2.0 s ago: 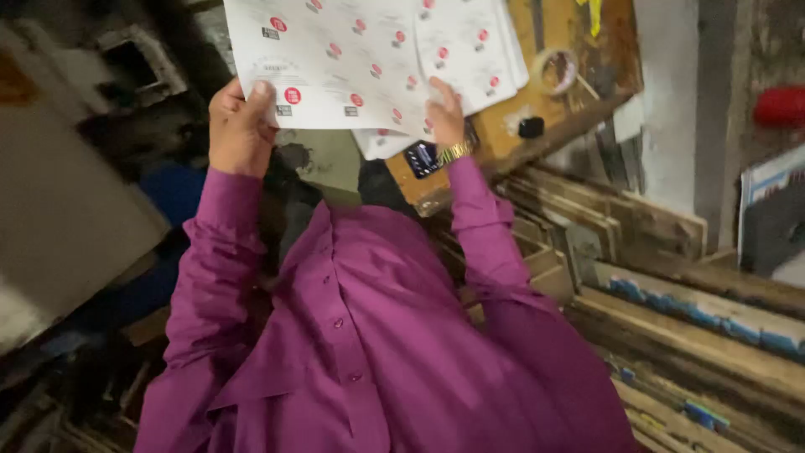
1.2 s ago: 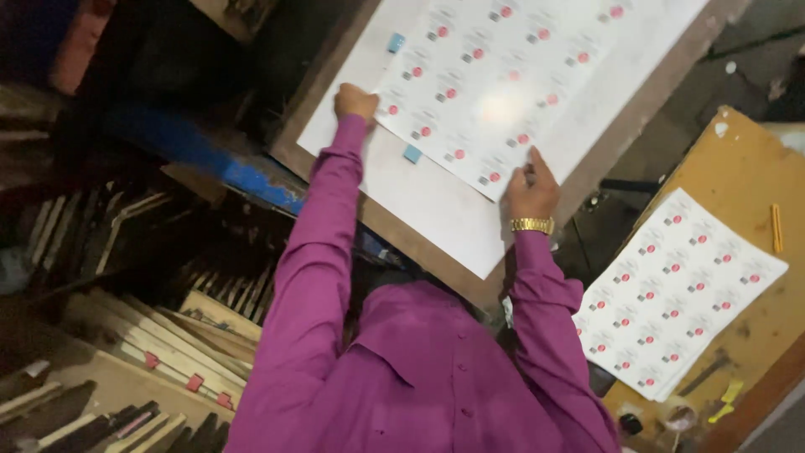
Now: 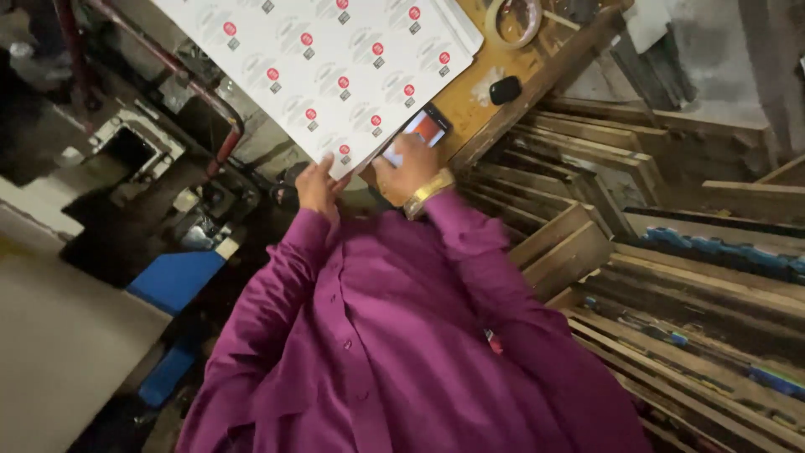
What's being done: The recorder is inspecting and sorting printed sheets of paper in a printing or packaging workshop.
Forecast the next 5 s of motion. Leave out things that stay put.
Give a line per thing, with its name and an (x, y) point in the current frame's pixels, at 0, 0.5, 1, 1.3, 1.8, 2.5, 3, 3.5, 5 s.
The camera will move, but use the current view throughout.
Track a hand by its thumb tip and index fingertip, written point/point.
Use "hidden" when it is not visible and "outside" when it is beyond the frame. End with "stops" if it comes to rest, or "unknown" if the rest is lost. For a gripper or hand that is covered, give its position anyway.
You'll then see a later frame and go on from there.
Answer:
printed label sheet: (321, 44) (219, 106) outside outside hidden hidden hidden outside hidden
printed label sheet: hidden outside outside outside outside outside (282, 46) outside hidden
printed label sheet: hidden hidden hidden hidden hidden hidden outside outside (313, 72)
left hand: (329, 157)/(334, 154) (194, 219)/(192, 197) (52, 290)/(61, 291) (68, 305)/(75, 309) (74, 382)/(85, 369) (367, 105)/(367, 116) (226, 177)/(227, 157) (68, 276)/(77, 278) (315, 172)/(318, 166)
right hand: (376, 158)/(389, 152) (361, 127)/(350, 96) (87, 207)/(49, 182) (71, 256)/(37, 240) (322, 150)/(311, 96) (343, 126)/(343, 87) (377, 113)/(371, 105) (100, 196)/(63, 179) (323, 156)/(316, 125)

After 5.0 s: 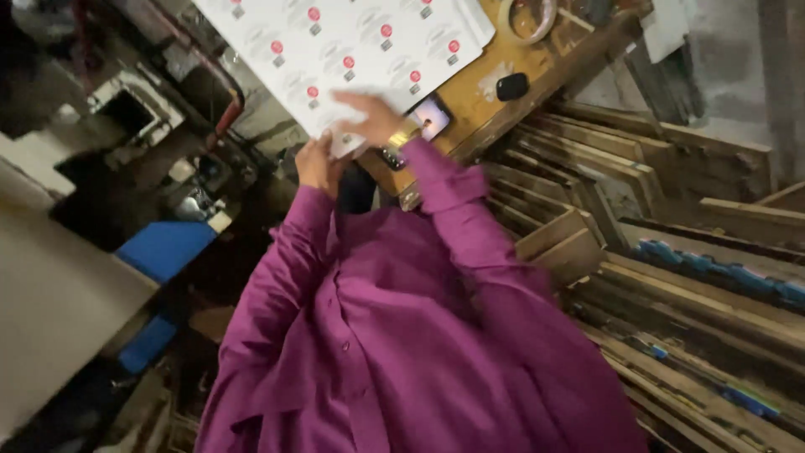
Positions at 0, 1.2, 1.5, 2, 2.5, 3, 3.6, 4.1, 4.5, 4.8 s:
printed label sheet: (340, 38) outside outside outside outside outside outside hidden hidden hidden
printed label sheet: hidden (345, 10) (345, 10) (345, 10) (340, 33) (126, 84) outside outside hidden hidden
left hand: (332, 142)/(334, 137) (45, 263)/(52, 266) (1, 337)/(7, 329) (298, 210)/(293, 196) (357, 129)/(355, 120) (135, 228)/(133, 219) (42, 246)/(48, 251) outside (280, 220)/(281, 209) (341, 185)/(339, 173)
right hand: (342, 125)/(338, 93) (66, 203)/(20, 168) (124, 189)/(85, 174) (341, 147)/(331, 101) (404, 101)/(412, 67) (332, 66)/(318, 63) (86, 180)/(57, 159) (263, 132)/(247, 85) (324, 149)/(317, 102) (331, 142)/(332, 136)

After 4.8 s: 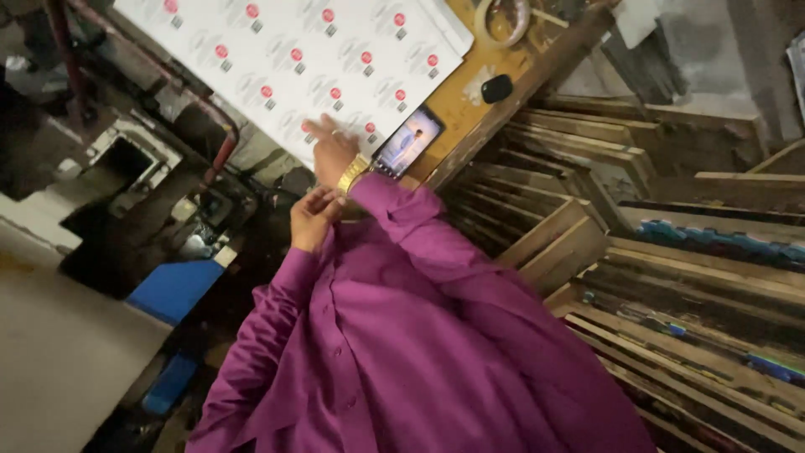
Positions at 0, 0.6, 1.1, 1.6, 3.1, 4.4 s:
printed label sheet: (308, 44) (213, 102) outside outside hidden hidden
printed label sheet: hidden outside outside outside (225, 109) hidden
left hand: (337, 201)/(334, 190) (213, 228)/(203, 205) (58, 306)/(66, 305) (41, 369)/(36, 377) (173, 239)/(176, 221) (105, 355)/(108, 341)
right hand: (322, 161)/(322, 155) (366, 129)/(348, 105) (86, 210)/(52, 193) (121, 233)/(72, 224) (352, 135)/(336, 112) (303, 180)/(292, 137)

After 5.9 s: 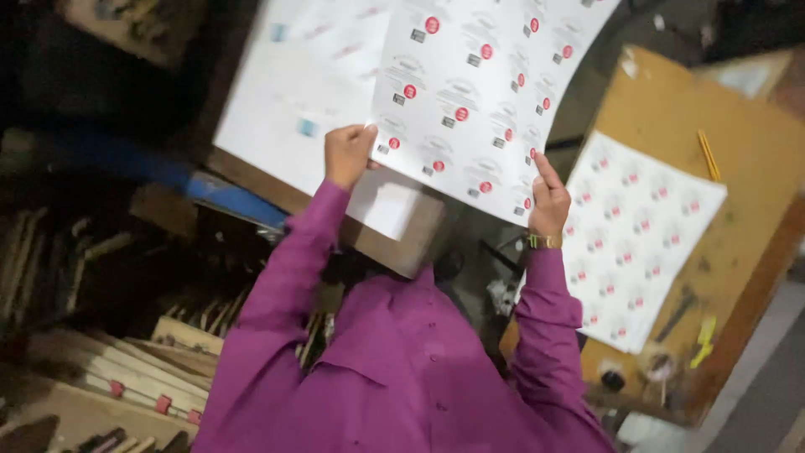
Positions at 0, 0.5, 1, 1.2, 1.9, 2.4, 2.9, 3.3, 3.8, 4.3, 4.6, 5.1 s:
printed label sheet: (478, 88) (391, 60) hidden hidden hidden (320, 57) hidden hidden hidden hidden hidden hidden
printed label sheet: (635, 239) (635, 239) (635, 239) (635, 239) (612, 258) (466, 99) (398, 46) hidden hidden hidden hidden hidden
printed label sheet: hidden hidden hidden hidden (619, 244) (619, 244) (619, 244) (619, 244) (619, 244) (609, 265) (578, 202) (440, 36)
left hand: (377, 127)/(381, 136) (276, 90)/(268, 88) (450, 243)/(456, 238) (497, 289)/(500, 284) (570, 268)/(570, 260) (380, 141)/(386, 149) (295, 87)/(286, 88) (275, 106)/(281, 108) (511, 301)/(510, 296) (571, 275)/(572, 270) (532, 233)/(536, 231) (332, 85)/(327, 89)
right hand: (536, 180)/(540, 156) (439, 136)/(445, 110) (516, 279)/(552, 264) (516, 280)/(543, 260) (593, 326)/(607, 324) (531, 187)/(529, 165) (431, 114)/(438, 90) (519, 228)/(542, 207) (525, 279)/(549, 257) (602, 322)/(624, 319) (563, 273)/(558, 255) (475, 128)/(483, 103)

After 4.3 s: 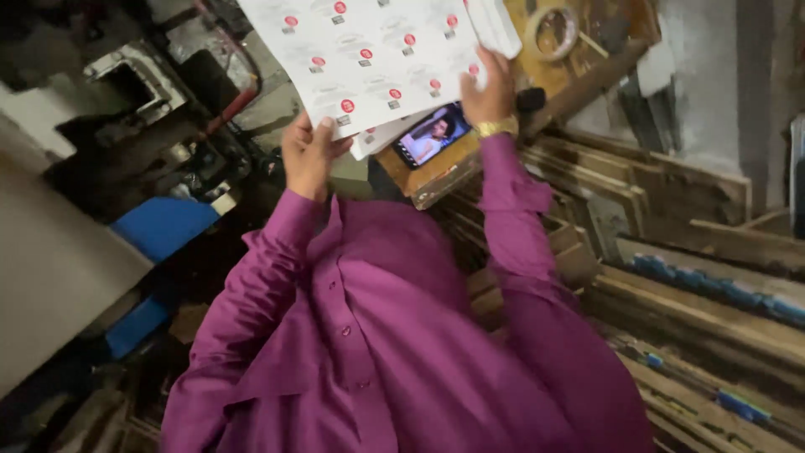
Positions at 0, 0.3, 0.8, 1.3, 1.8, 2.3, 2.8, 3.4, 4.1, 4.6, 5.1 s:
printed label sheet: (365, 44) (218, 59) outside outside outside outside outside outside hidden hidden hidden
printed label sheet: hidden outside outside outside outside (368, 25) (209, 50) outside hidden hidden hidden
printed label sheet: hidden hidden hidden hidden hidden hidden outside outside outside outside (313, 39)
left hand: (325, 117)/(330, 106) (179, 180)/(192, 165) (21, 213)/(30, 216) outside (276, 215)/(278, 205) (349, 115)/(354, 112) (165, 188)/(184, 178) (24, 220)/(30, 225) (89, 265)/(97, 255) (349, 151)/(348, 142) (267, 134)/(261, 110)
right hand: (459, 77)/(471, 50) (358, 98)/(343, 82) (85, 117)/(52, 87) (159, 144)/(118, 133) (349, 151)/(346, 104) (393, 86)/(398, 51) (343, 101)/(326, 85) (91, 145)/(62, 119) (334, 131)/(340, 77) (341, 126)/(338, 79) (425, 105)/(429, 77)

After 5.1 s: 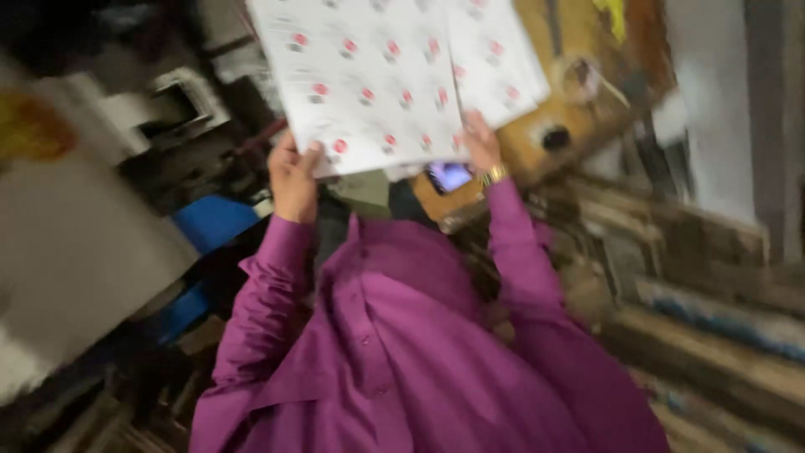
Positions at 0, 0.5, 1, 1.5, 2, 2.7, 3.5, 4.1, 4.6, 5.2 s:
printed label sheet: (365, 69) (86, 88) (76, 119) hidden hidden hidden hidden hidden hidden hidden
printed label sheet: (497, 57) (497, 57) (497, 57) (497, 57) (497, 57) (278, 57) (67, 106) hidden hidden hidden
printed label sheet: hidden hidden hidden hidden hidden (396, 27) (396, 27) (396, 27) (397, 41) (185, 97)
left hand: (320, 148)/(317, 126) (94, 218)/(116, 219) (74, 241)/(74, 247) outside (368, 183)/(370, 179) (221, 183)/(233, 177) (59, 235)/(54, 243) (269, 349)/(282, 326) (366, 139)/(372, 139) (149, 197)/(164, 191)
right hand: (456, 135)/(461, 110) (212, 105)/(191, 83) (116, 174)/(84, 140) (366, 144)/(373, 101) (367, 156)/(358, 117) (379, 115)/(358, 106) (128, 149)/(91, 130) (365, 156)/(377, 107) (405, 114)/(412, 82) (331, 107)/(320, 83)

